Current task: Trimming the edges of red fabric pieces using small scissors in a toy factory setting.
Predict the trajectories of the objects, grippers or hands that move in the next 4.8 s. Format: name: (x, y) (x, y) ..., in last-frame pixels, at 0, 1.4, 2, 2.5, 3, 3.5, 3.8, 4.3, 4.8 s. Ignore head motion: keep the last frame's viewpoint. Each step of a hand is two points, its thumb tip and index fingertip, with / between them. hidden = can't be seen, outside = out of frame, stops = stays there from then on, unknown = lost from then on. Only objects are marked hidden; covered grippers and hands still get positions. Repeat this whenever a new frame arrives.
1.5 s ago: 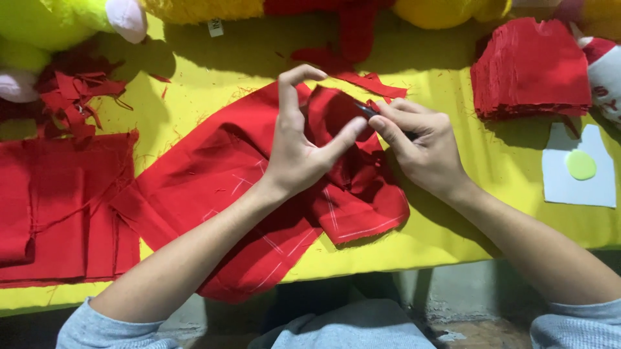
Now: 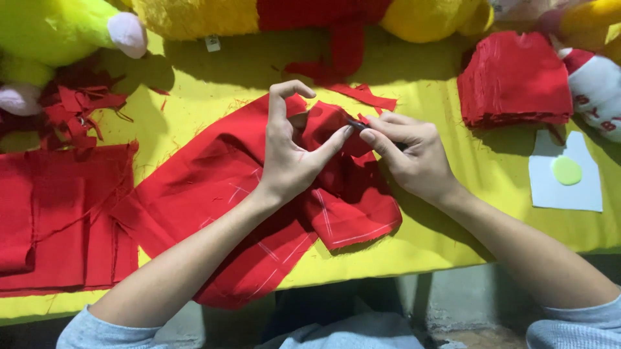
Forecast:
left hand: (349, 128)/(311, 102) (349, 122)/(309, 97) (347, 124)/(311, 97) (347, 120)/(317, 83) (351, 123)/(351, 112) (351, 122)/(352, 111) (352, 126)/(352, 114) (354, 125)/(355, 116) (347, 121)/(350, 111)
right hand: (366, 132)/(355, 126) (363, 129)/(355, 120) (361, 128)/(354, 118) stops

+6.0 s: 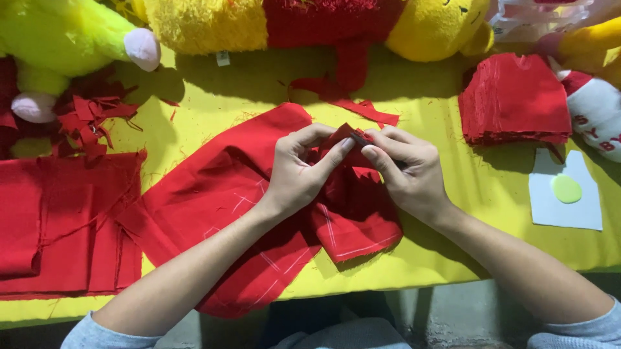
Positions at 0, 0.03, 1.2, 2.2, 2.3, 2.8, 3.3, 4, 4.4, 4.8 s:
small black scissors: (364, 142) (364, 142) (365, 141) (365, 143) (366, 143) (366, 143) (366, 142) (365, 143) (365, 142) (379, 148)
right hand: (367, 146)/(358, 132) (367, 147)/(358, 132) (368, 147)/(358, 135) (370, 147)/(358, 143) (370, 146)/(358, 143) (370, 146)/(357, 139) (368, 145)/(355, 135) (368, 147)/(355, 137) (366, 145)/(354, 138) (378, 131)/(366, 151)

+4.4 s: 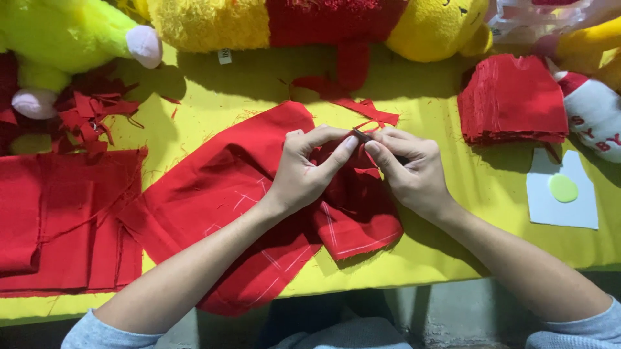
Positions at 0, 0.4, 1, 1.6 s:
small black scissors: (366, 139) (380, 145) (362, 138) (369, 141)
right hand: (367, 142)/(355, 135) (379, 128)/(366, 148) (367, 143)/(354, 131) (373, 139)/(362, 138)

